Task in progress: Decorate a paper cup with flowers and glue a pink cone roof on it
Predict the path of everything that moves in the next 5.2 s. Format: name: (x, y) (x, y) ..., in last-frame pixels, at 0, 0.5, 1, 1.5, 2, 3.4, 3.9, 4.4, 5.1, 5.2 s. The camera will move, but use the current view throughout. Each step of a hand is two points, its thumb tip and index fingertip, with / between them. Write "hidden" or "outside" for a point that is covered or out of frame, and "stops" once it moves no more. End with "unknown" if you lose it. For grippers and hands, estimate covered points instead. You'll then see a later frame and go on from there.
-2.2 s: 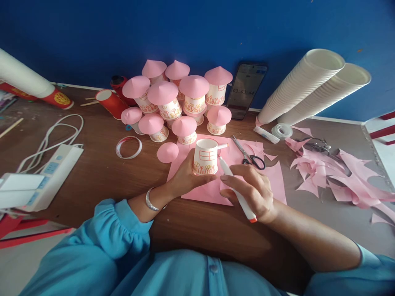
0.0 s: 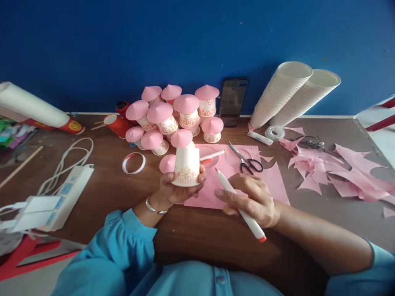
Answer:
white paper cup with flower drawings: (186, 167) (203, 164) (208, 167) (204, 165) (204, 166) (205, 166) (202, 166) (199, 168) stops
white marker with red tip: (241, 206) (241, 202) (225, 202) (228, 196) (227, 194) (226, 196) (228, 192) (231, 193) stops
left hand: (174, 174)/(199, 171) (212, 176)/(207, 163) (215, 180)/(207, 162) (215, 178)/(210, 164) (217, 182)/(209, 165) (215, 180)/(209, 165) (211, 180)/(209, 166) (206, 185)/(212, 164) (204, 186)/(210, 176) (204, 185)/(210, 175)
right hand: (227, 205)/(216, 189) (224, 199)/(217, 187) (216, 193)/(208, 189) (218, 189)/(214, 185) (217, 186)/(214, 183) (215, 187)/(212, 182) (217, 185)/(214, 182) (219, 185)/(216, 180) (218, 188)/(215, 183) (217, 189)/(215, 184)

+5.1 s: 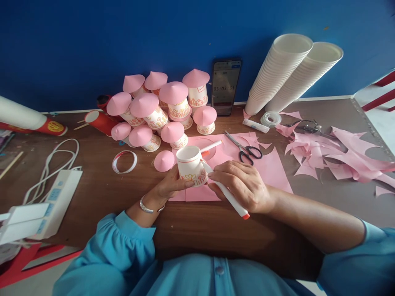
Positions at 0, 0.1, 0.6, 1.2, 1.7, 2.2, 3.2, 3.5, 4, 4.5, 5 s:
white paper cup with flower drawings: (190, 164) (190, 164) (188, 163) (193, 158) (198, 160) (198, 160) (196, 159) (194, 158) (189, 160) stops
white marker with red tip: (226, 191) (225, 192) (224, 194) (221, 205) (218, 192) (218, 192) (216, 194) (217, 192) (221, 195) (221, 194) (225, 197)
left hand: (198, 182)/(204, 171) (198, 182)/(204, 170) (197, 180)/(204, 164) (202, 174)/(204, 154) (209, 176)/(202, 158) (210, 176)/(202, 159) (205, 173)/(200, 155) (202, 172)/(200, 155) (198, 176)/(204, 162) (195, 176)/(203, 163) (195, 178)/(205, 164)
right hand: (212, 183)/(208, 179) (211, 184)/(208, 180) (211, 186)/(207, 183) (208, 196)/(206, 194) (208, 185)/(204, 180) (208, 184)/(203, 178) (207, 188)/(202, 182) (207, 187)/(202, 180) (209, 188)/(205, 181) (209, 186)/(208, 181) (211, 189)/(209, 183)

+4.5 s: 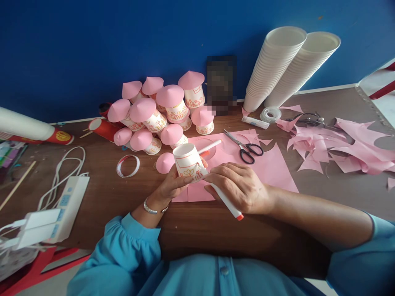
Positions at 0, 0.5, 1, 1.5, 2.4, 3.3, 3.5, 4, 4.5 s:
white paper cup with flower drawings: (187, 161) (188, 163) (196, 161) (198, 162) (193, 162) (190, 165) (190, 165) (193, 165) (194, 165)
left hand: (194, 176)/(203, 163) (195, 178)/(204, 164) (204, 178)/(209, 157) (206, 180)/(206, 159) (201, 179)/(207, 166) (196, 181)/(203, 167) (195, 181)/(204, 167) (201, 182)/(207, 169) (202, 183)/(207, 170)

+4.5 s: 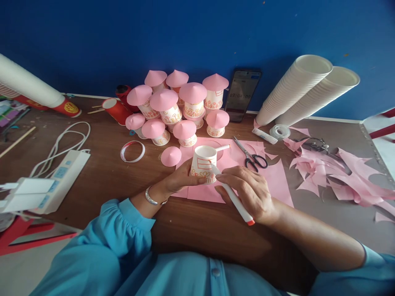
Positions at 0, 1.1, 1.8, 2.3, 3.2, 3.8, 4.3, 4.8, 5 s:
white marker with red tip: (232, 195) (229, 200) (241, 163) (236, 163) (232, 159) (233, 162) (235, 163) (254, 116) (248, 107)
left hand: (209, 181)/(215, 170) (207, 179)/(215, 167) (204, 178)/(214, 162) (202, 182)/(217, 163) (197, 163)/(199, 149) (199, 167)/(200, 148) (207, 173)/(207, 151) stops
right hand: (220, 186)/(215, 179) (217, 191)/(213, 185) (224, 169)/(227, 152) (214, 180)/(223, 154) (214, 171)/(221, 152) (213, 176)/(224, 153) (215, 175)/(226, 152) (255, 122)/(244, 114) (252, 111)/(239, 103)

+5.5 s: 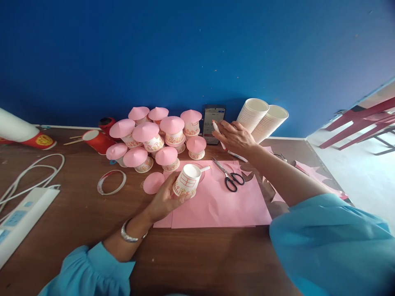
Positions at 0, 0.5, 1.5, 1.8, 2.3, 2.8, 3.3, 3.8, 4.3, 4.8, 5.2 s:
white paper cup with flower drawings: (187, 181) (187, 180) (187, 180) (186, 179) (186, 181) (184, 181) (180, 178) (182, 183) (181, 185) (191, 189) (193, 189)
white marker with red tip: (219, 135) (220, 134) (219, 189) (213, 197) (214, 193) (213, 191) (213, 190) (212, 189) (209, 187) (214, 192) (215, 189)
left hand: (189, 195)/(187, 175) (190, 195)/(187, 175) (191, 194)/(189, 174) (192, 193)/(189, 174) (193, 194)/(191, 175) (191, 197)/(186, 175) (191, 195)/(182, 173) (187, 204)/(194, 178) (191, 210)/(191, 177) (185, 218)/(197, 188) (194, 214)/(197, 184)
right hand: (223, 138)/(210, 131) (224, 135)/(211, 130) (212, 193)/(206, 182) (213, 197)/(200, 193) (210, 193)/(202, 189) (209, 194)/(201, 188) (209, 194)/(202, 187) (207, 194)/(200, 185) (192, 204)/(195, 183) (194, 205)/(201, 185) (199, 199)/(204, 182)

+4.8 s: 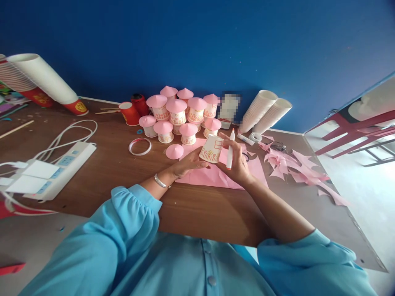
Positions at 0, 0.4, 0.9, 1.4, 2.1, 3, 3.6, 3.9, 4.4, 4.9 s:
white paper cup with flower drawings: (211, 150) (210, 154) (208, 152) (209, 154) (202, 153) (196, 158) (196, 158) (196, 158) (196, 158) (182, 152)
white marker with red tip: (231, 150) (229, 153) (228, 154) (230, 154) (230, 155) (227, 157) (225, 156) (225, 157) (223, 156) (191, 147)
pink paper cone roof: (175, 151) (175, 151) (175, 151) (175, 151) (175, 151) (177, 151) (172, 147) (171, 146) (166, 147) (155, 143)
left hand: (208, 165)/(215, 151) (213, 167)/(214, 150) (214, 165)/(208, 147) (217, 168)/(209, 147) (210, 157)/(208, 145) (176, 158)/(182, 140) (173, 152)/(181, 141) (170, 146)/(174, 137) (167, 145)/(167, 145) (155, 143)/(155, 145)
right hand: (213, 161)/(223, 142) (214, 161)/(222, 146) (212, 164)/(221, 146) (215, 165)/(223, 147) (218, 160)/(222, 147) (217, 161)/(217, 150) (218, 160)/(217, 149) (217, 160)/(216, 150) (209, 166)/(214, 147) (181, 158)/(181, 144)

